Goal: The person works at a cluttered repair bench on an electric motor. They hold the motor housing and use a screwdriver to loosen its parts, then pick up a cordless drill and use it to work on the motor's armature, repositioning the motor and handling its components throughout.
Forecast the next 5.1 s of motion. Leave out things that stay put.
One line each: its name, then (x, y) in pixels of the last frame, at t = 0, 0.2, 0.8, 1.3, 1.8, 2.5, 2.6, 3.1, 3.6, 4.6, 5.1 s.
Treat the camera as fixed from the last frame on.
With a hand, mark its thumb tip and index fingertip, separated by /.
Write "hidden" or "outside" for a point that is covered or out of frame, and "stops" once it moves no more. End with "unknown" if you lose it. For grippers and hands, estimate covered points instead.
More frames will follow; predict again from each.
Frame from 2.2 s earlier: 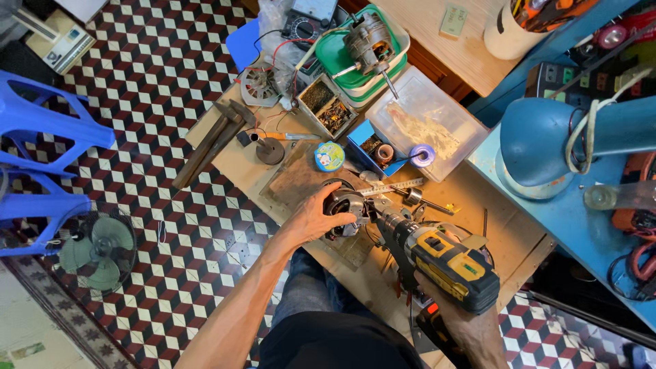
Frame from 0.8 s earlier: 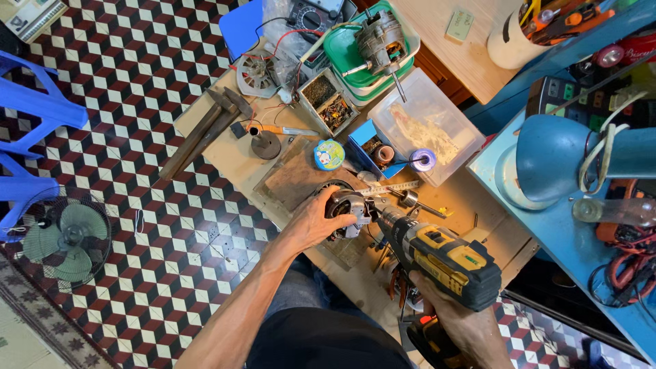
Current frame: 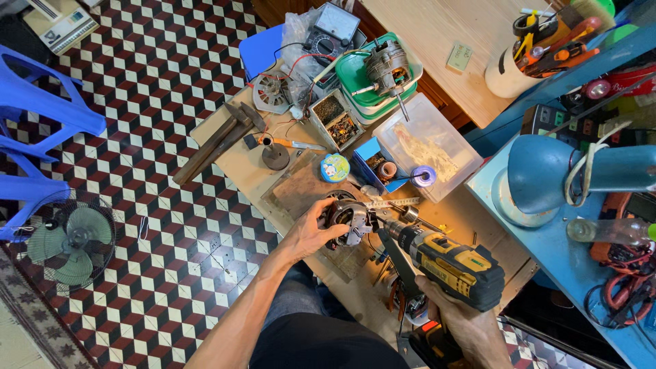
yellow and black cordless drill: (452, 265) (452, 264) (454, 281) (453, 316) (427, 297) (427, 286) (423, 283) (418, 289) (420, 288) (425, 293) (421, 312)
left hand: (345, 230)/(334, 199) (344, 229)/(332, 198) (349, 234)/(336, 202) (352, 237)/(339, 206) (351, 238)/(339, 207) (351, 238)/(346, 208) (349, 238)/(345, 209) (349, 239)/(342, 208) (350, 238)/(339, 208) (352, 241)/(341, 210) (353, 247)/(341, 215)
right hand: (419, 281)/(424, 283) (419, 281)/(424, 280) (417, 291)/(422, 294) (411, 318)/(420, 308) (383, 306)/(384, 300) (397, 299)/(401, 295) (392, 299)/(396, 288) (384, 300)/(392, 291) (385, 298)/(392, 300) (386, 299)/(393, 301) (382, 317)/(387, 318)

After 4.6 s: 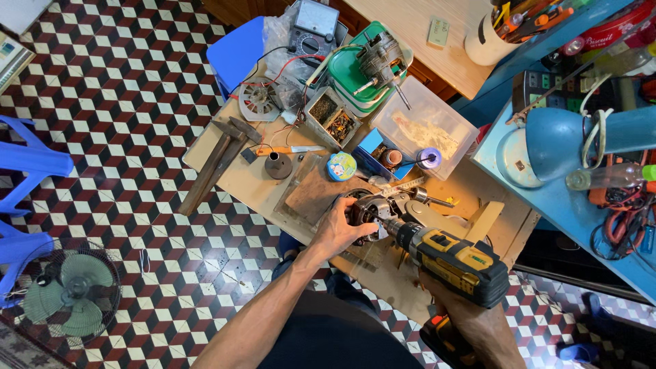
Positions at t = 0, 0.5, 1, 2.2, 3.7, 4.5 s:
yellow and black cordless drill: (457, 263) (458, 282) (470, 321) (438, 294) (455, 315) (458, 302)
left hand: (375, 229)/(353, 201) (377, 235)/(355, 206) (366, 229)/(348, 194) (341, 195)/(336, 191) (316, 189)/(315, 191) (391, 211)/(390, 209)
right hand: (424, 277)/(428, 277) (424, 294)/(427, 293) (440, 331)/(434, 322) (416, 310)/(410, 303) (424, 318)/(429, 305) (430, 310)/(437, 294)

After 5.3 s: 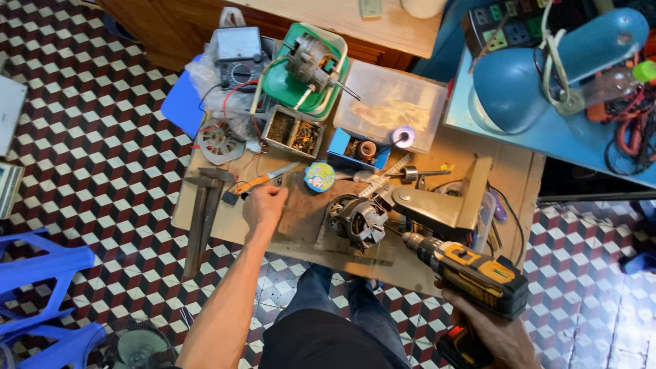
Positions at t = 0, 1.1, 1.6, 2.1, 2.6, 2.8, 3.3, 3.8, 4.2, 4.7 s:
yellow and black cordless drill: (477, 275) (447, 294) (442, 288) (443, 287) (442, 286) (443, 287) (444, 264) (445, 258) (441, 251) (444, 243)
left hand: (285, 187)/(280, 190) (357, 223)/(324, 205) (359, 223)/(325, 205) (361, 224)/(326, 206) (360, 226)/(325, 208) (360, 226)/(325, 208) (361, 224)/(328, 205) (358, 221)/(323, 202) (356, 218)/(323, 198) (360, 210)/(329, 184)
right hand: (449, 296)/(447, 290) (426, 314)/(421, 311) (422, 308)/(416, 303) (421, 307)/(417, 304) (421, 307)/(416, 306) (429, 315)/(421, 295) (435, 292)/(429, 269) (435, 282)/(432, 264) (436, 278)/(432, 265) (435, 272)/(431, 253)

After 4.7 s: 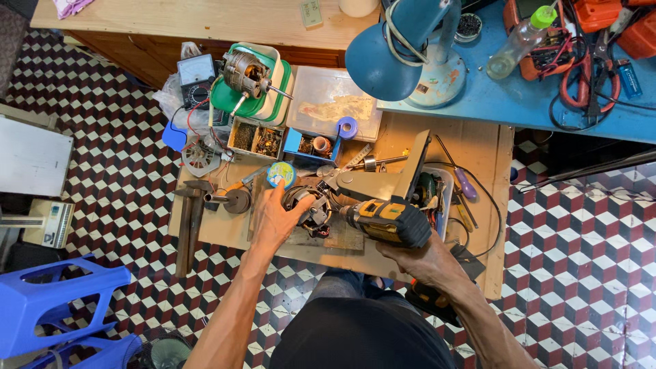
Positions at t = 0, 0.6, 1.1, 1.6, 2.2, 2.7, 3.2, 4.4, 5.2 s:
yellow and black cordless drill: (390, 221) (393, 220) (407, 213) (465, 207) (451, 222) (437, 254) (391, 244) (392, 242) (397, 252)
open metal fan motor: (308, 208) (305, 204) (298, 196) (290, 198) (290, 198) (290, 198) (296, 200) (299, 198) (294, 201)
left hand: (310, 200)/(284, 179) (330, 212)/(330, 202) (334, 200)/(333, 193) (345, 201)/(346, 198) (246, 188)/(248, 188) (308, 237)/(276, 193) (312, 231)/(283, 185) (317, 222)/(298, 175) (310, 222)/(295, 177)
right hand: (379, 250)/(382, 234) (381, 248)/(396, 258) (393, 240)/(402, 243) (423, 235)/(427, 217) (421, 240)/(427, 227) (411, 277)/(412, 261) (370, 269)/(370, 259) (369, 266)/(370, 254) (377, 276)/(382, 261)

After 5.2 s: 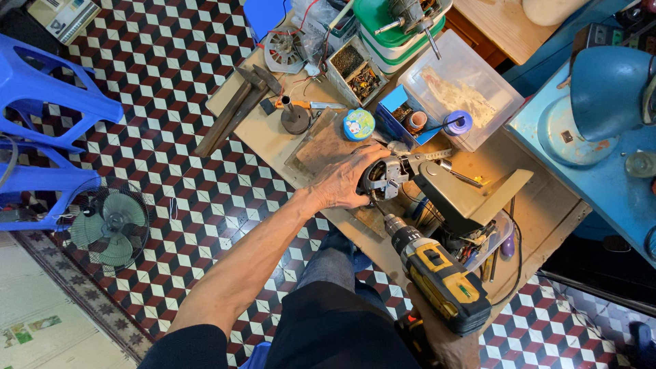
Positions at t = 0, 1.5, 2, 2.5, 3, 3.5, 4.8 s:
yellow and black cordless drill: (443, 282) (426, 286) (461, 270) (453, 284) (458, 275) (467, 261) (469, 257)
left hand: (368, 200)/(387, 151) (369, 201)/(376, 150) (374, 199)/(377, 149) (375, 201)/(376, 148) (375, 203)/(376, 150) (375, 203)/(376, 152) (379, 204)/(381, 202)
right hand: (411, 291)/(419, 279) (418, 296)/(428, 255) (421, 276)/(423, 270) (418, 290)/(421, 278) (426, 284)/(429, 271) (428, 268)/(431, 279) (433, 268)/(436, 265)

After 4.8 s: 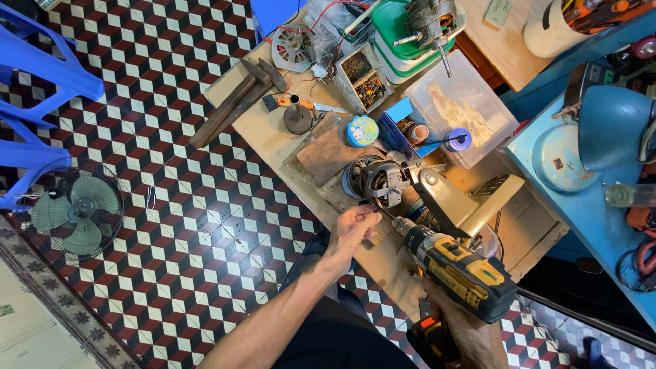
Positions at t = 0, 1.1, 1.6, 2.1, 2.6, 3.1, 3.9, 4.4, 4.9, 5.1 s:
yellow and black cordless drill: (463, 273) (462, 276) (463, 284) (471, 289) (481, 278) (465, 266) (535, 354) (488, 288) (479, 277) (474, 269)
left hand: (377, 214)/(377, 211) (370, 208)/(372, 214) (370, 205)/(370, 212) (369, 203)/(370, 211) (369, 205)/(371, 213) (368, 206)/(369, 214) (364, 219)/(370, 224) (371, 217)/(377, 224) (371, 213)/(375, 220) (372, 212)/(377, 218)
right hand: (428, 281)/(431, 278) (428, 284)/(432, 278) (427, 295)/(431, 277) (433, 297)/(439, 275) (444, 287)/(448, 269) (433, 278)/(435, 274) (516, 337)/(517, 330) (471, 278)/(455, 278) (456, 271)/(446, 274) (448, 261)/(433, 275)

